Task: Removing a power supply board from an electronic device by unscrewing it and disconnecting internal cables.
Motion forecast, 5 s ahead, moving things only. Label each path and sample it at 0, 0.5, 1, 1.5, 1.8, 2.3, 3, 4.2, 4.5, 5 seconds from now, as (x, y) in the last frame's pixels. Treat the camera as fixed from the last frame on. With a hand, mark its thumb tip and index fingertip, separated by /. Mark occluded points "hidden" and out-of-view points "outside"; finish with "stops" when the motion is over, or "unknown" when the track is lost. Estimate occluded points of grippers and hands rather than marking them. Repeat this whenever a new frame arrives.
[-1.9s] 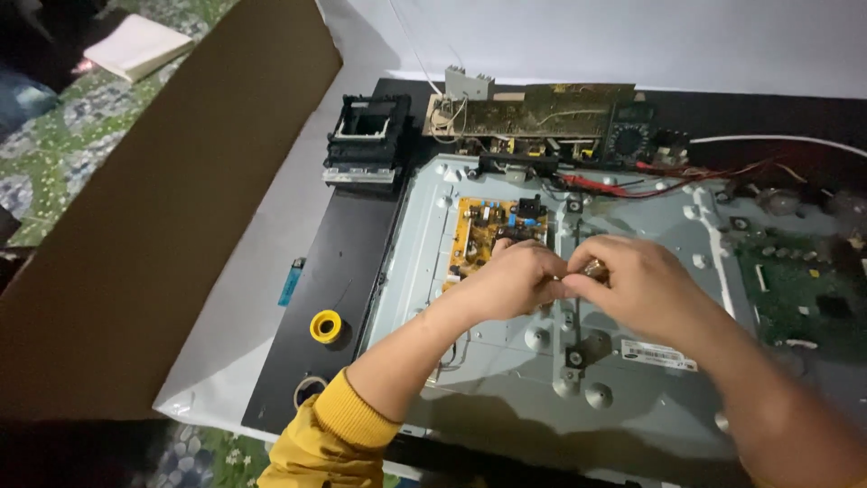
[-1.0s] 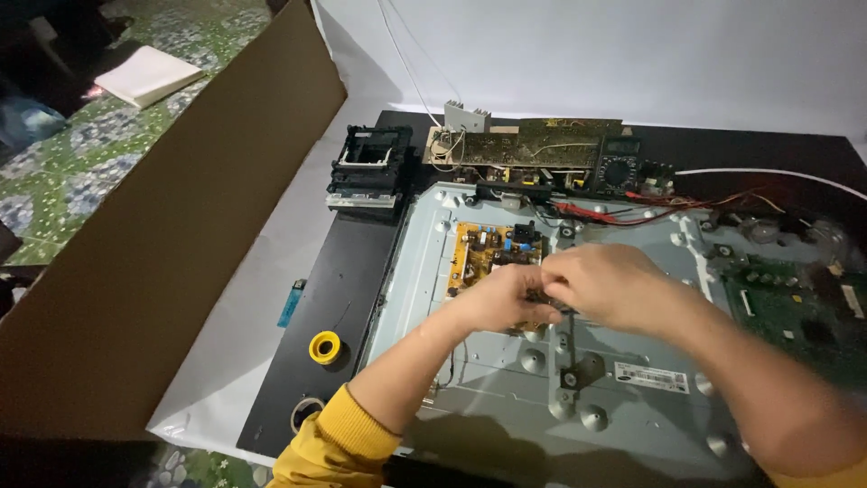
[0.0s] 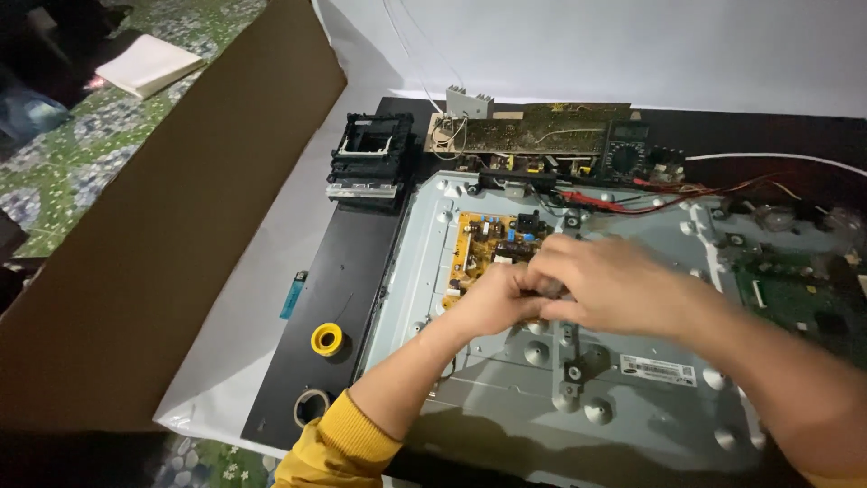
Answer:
clear-handled screwdriver: (547, 286) (537, 290) (647, 324) (658, 363) (596, 355) (576, 363) (562, 361) stops
thick black cable with white connector: hidden hidden (638, 302) (638, 302) (638, 302) (638, 302) (602, 285) (615, 250) (607, 243) (672, 287)
left hand: (561, 313)/(553, 308) (569, 315)/(563, 307) (525, 319)/(532, 287) (467, 391)/(457, 378) (411, 376)/(405, 364) (417, 375)/(416, 366) (415, 365)/(416, 364) (418, 367)/(419, 364) (404, 339)/(400, 328) (440, 269)/(444, 262)
right hand: (552, 311)/(554, 297) (548, 299)/(554, 294) (644, 342)/(636, 332) (669, 375)/(667, 363) (619, 361)/(618, 354) (610, 359)/(593, 350) (592, 306)/(588, 302) (631, 263)/(628, 264) (600, 255)/(601, 241) (525, 319)/(531, 306)

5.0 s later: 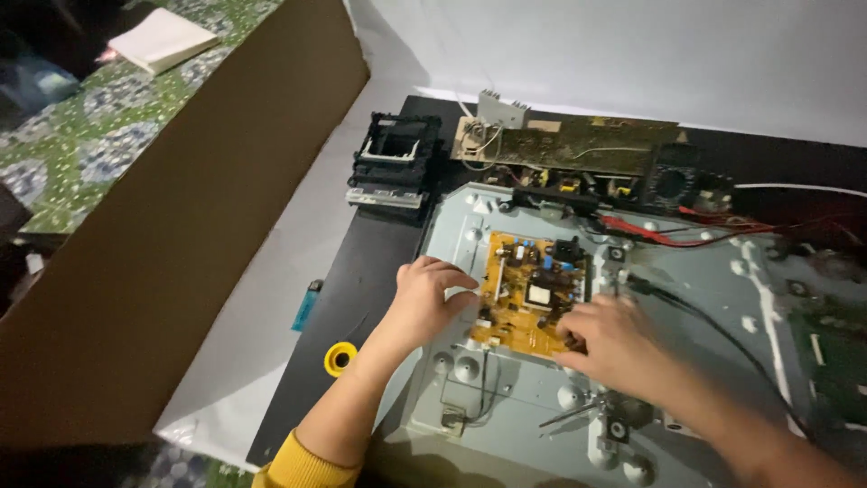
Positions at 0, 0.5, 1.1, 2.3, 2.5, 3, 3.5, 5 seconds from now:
clear-handled screwdriver: (585, 409) (585, 409) (585, 409) (585, 409) (585, 409) (585, 409) (597, 398) (667, 339)
left hand: (469, 296)/(474, 289) (463, 343)/(463, 337) (478, 302)/(474, 289) (479, 285)/(476, 280) (480, 287)/(478, 281) (478, 295)/(476, 291) (478, 369)/(463, 372) (476, 384)/(470, 387)
right hand: (558, 356)/(564, 342) (562, 335)/(571, 338) (556, 345)/(565, 344) (590, 310)/(592, 297) (592, 317)/(592, 302) (638, 345)/(629, 341) (650, 398)/(640, 395) (707, 293)/(689, 304)

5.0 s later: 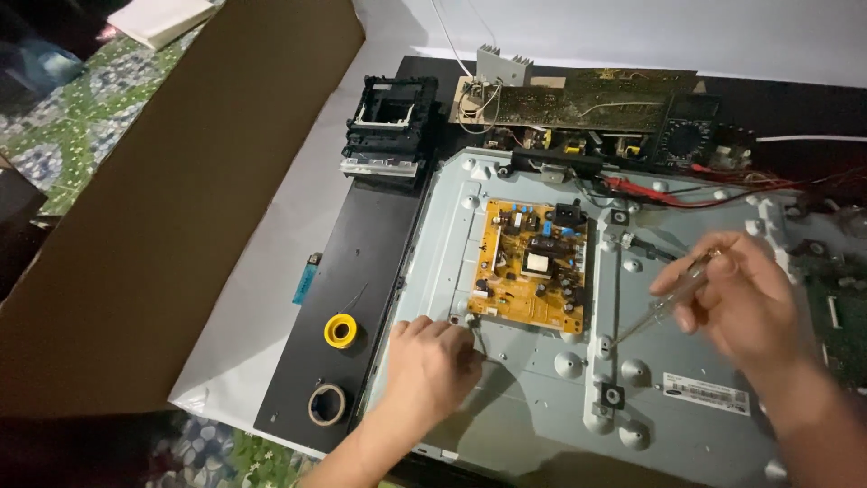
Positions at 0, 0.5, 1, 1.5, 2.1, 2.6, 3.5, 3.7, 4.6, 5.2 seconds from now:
clear-handled screwdriver: (668, 302) (678, 305) (677, 308) (675, 307) (617, 177) (584, 169) (583, 160) (583, 156) (564, 180) (563, 172)
thin black wire with white connector: (481, 350) (512, 357) (520, 363) (503, 343) (491, 355) stops
left hand: (473, 350)/(468, 354) (499, 392)/(508, 364) (538, 391)/(515, 383) (494, 359)/(493, 358) (548, 213)/(553, 209) (517, 188)/(530, 185) (564, 197)/(569, 195) (567, 197)/(570, 202) (576, 197)/(566, 192) (572, 197)/(561, 195)
right hand: (714, 253)/(695, 265) (725, 266)/(704, 269) (713, 277)/(695, 282) (710, 286)/(689, 283) (616, 154)/(623, 143) (576, 163)/(575, 153) (566, 165)/(564, 156) (566, 167)/(567, 151) (550, 165)/(562, 173) (542, 168)/(556, 164)

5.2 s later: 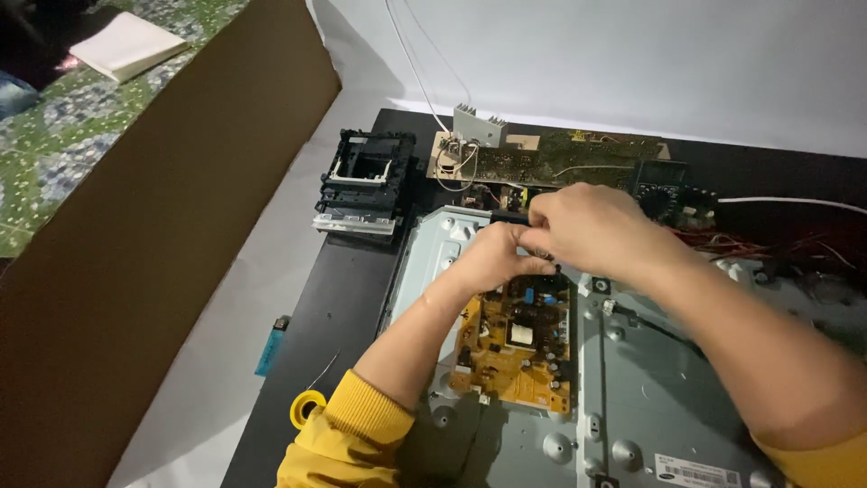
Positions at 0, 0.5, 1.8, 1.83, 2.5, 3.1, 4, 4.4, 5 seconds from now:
left hand: (553, 266)/(542, 263) (552, 272)/(545, 260) (563, 264)/(529, 275) (563, 265)/(528, 275) (554, 258)/(544, 269) (561, 270)/(538, 257) (570, 266)/(560, 254) (559, 264)/(549, 254) (565, 265)/(556, 253)
right hand: (524, 242)/(537, 237) (542, 252)/(543, 247) (558, 249)/(566, 262) (558, 249)/(565, 261) (547, 253)/(558, 254) (542, 244)/(564, 249) (546, 251)/(547, 249) (539, 257)/(548, 253) (551, 242)/(566, 256)

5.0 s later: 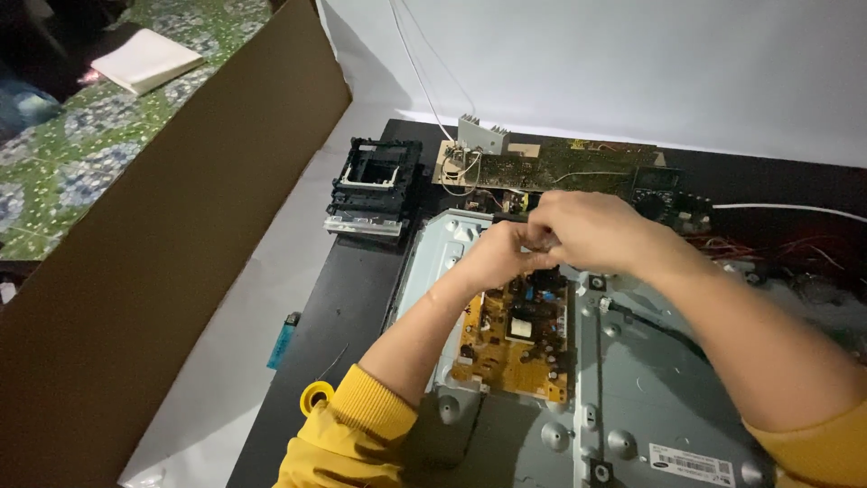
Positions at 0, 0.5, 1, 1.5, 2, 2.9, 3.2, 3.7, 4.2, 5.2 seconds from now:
clear-handled screwdriver: (546, 241) (597, 223) (596, 257) (585, 262) (580, 259) hidden hidden hidden hidden (593, 249)
left hand: (562, 262)/(554, 251) (541, 257)/(544, 248) (531, 258)/(544, 263) (521, 256)/(525, 258) (543, 257)/(545, 257) (602, 266)/(587, 264) (607, 277)/(589, 261) (593, 276)/(583, 268) (597, 274)/(576, 255) (603, 275)/(587, 249)
right hand: (548, 239)/(562, 253) (618, 215)/(597, 211) (608, 263)/(595, 257) (601, 259)/(597, 261) (597, 263)/(594, 265) (583, 263)/(588, 256) (592, 253)/(585, 253) (577, 264)/(584, 258) (571, 243)/(578, 239) (586, 239)/(588, 244)

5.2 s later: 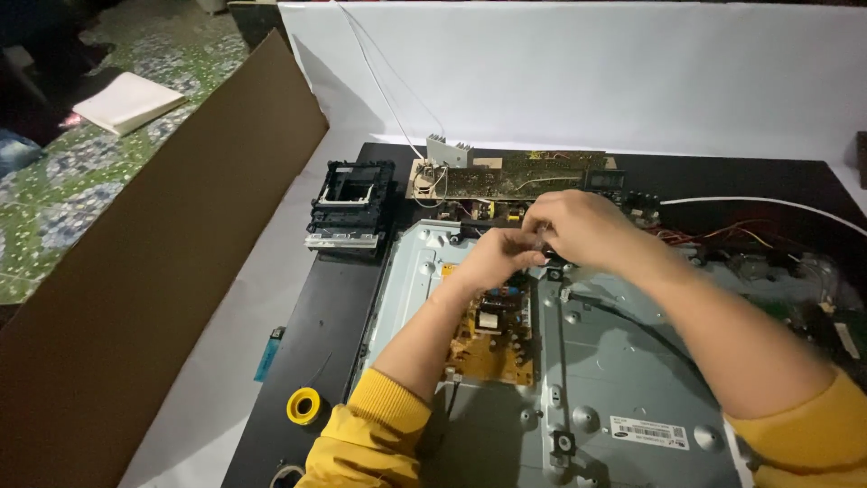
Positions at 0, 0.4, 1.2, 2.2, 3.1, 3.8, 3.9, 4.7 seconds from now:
clear-handled screwdriver: (542, 241) (542, 242) hidden hidden (567, 231) (680, 330) (680, 332) (590, 268)
left hand: (555, 265)/(543, 245) (555, 266)/(543, 248) (548, 268)/(542, 254) (547, 264)/(546, 254) (494, 264)/(494, 249) (483, 290)/(485, 273) (480, 292)/(485, 278) (476, 289)/(475, 280)
right hand: (535, 233)/(537, 237) (542, 236)/(538, 237) (531, 235)/(534, 230) (540, 236)/(536, 242) (560, 231)/(557, 222) (698, 318)/(688, 302) (695, 321)/(689, 310) (595, 267)/(589, 250)

